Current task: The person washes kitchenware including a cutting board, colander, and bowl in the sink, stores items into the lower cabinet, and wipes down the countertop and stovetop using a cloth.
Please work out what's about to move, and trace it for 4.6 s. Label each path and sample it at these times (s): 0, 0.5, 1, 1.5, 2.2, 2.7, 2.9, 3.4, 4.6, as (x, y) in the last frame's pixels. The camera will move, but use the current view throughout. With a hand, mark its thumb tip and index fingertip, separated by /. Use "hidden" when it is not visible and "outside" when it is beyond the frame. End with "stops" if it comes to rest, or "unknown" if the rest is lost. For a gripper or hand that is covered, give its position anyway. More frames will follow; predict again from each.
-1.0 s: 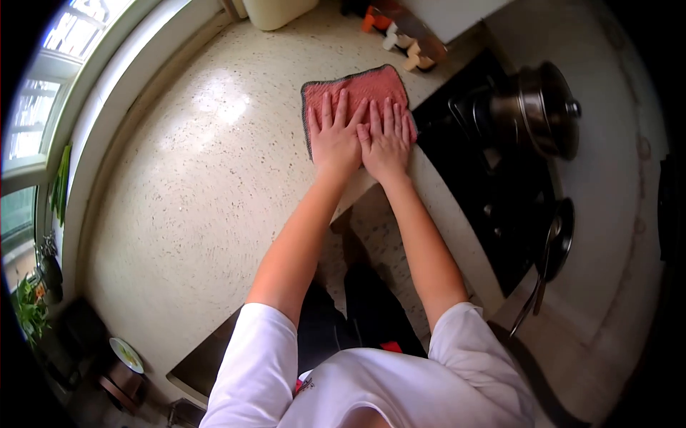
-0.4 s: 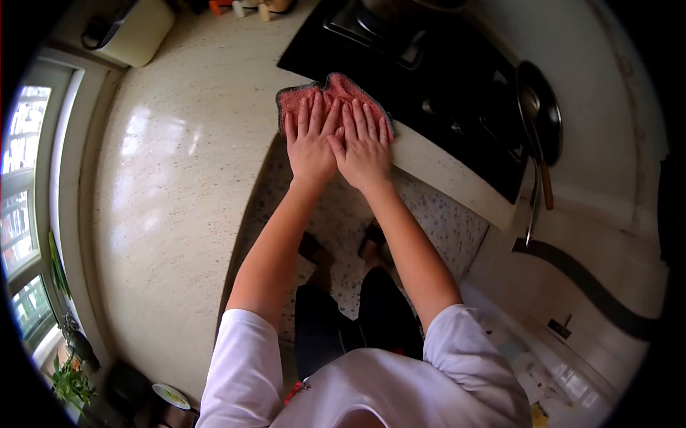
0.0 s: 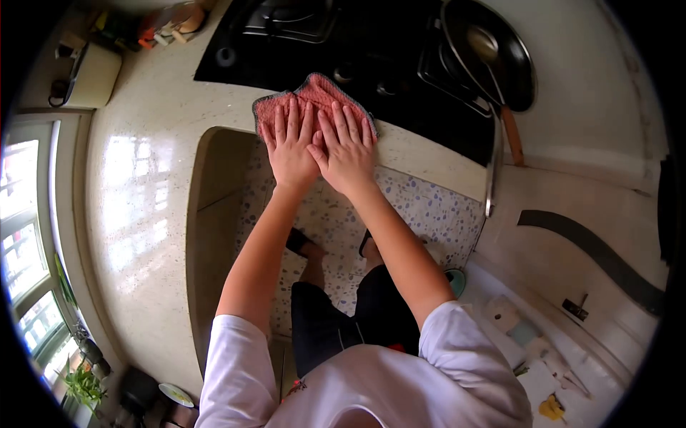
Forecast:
pink cloth with gray trim: (314, 108) (462, 160) (482, 173) (418, 154) (228, 100) (362, 129) (431, 150) (496, 161) (436, 116)
left hand: (319, 131)/(310, 103) (461, 180)/(464, 155) (482, 202)/(487, 179) (415, 176)/(410, 147) (226, 121)/(209, 97) (358, 157)/(353, 125) (425, 181)/(426, 151) (492, 194)/(495, 167) (422, 148)/(410, 119)
right hand: (309, 145)/(324, 111) (451, 186)/(467, 161) (475, 206)/(489, 185) (405, 186)/(418, 153) (207, 129)/(216, 97) (343, 159)/(363, 126) (419, 178)/(434, 151) (502, 183)/(505, 161) (424, 129)/(431, 104)

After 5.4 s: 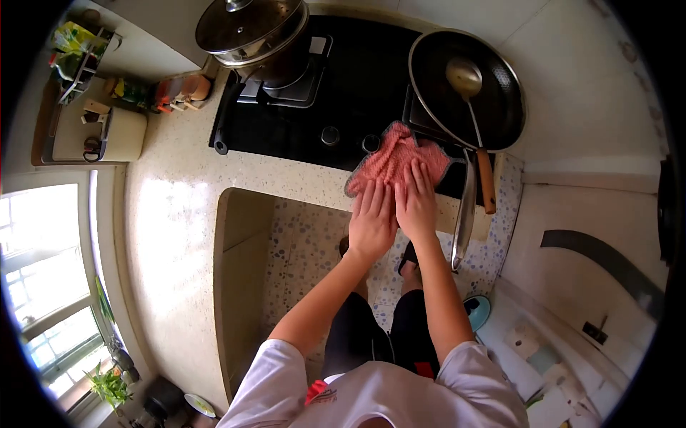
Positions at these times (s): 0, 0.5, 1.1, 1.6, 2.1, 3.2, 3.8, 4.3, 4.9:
pink cloth with gray trim: (398, 162) (392, 145) (379, 123) (372, 80) (374, 52) (307, 122) (399, 173) (490, 199) (494, 314)
left hand: (392, 214)/(388, 186) (375, 198)/(381, 187) (352, 130)/(361, 117) (359, 110)/(360, 89) (366, 80)/(364, 67) (304, 175)/(308, 156) (390, 218)/(396, 188) (471, 237)/(486, 219) (493, 315)/(492, 301)
right hand: (398, 185)/(408, 168) (397, 147)/(386, 142) (372, 136)/(375, 128) (362, 88)/(363, 80) (365, 58)/(369, 53) (297, 152)/(305, 152) (400, 189)/(413, 176) (485, 224)/(491, 213) (488, 323)/(491, 321)

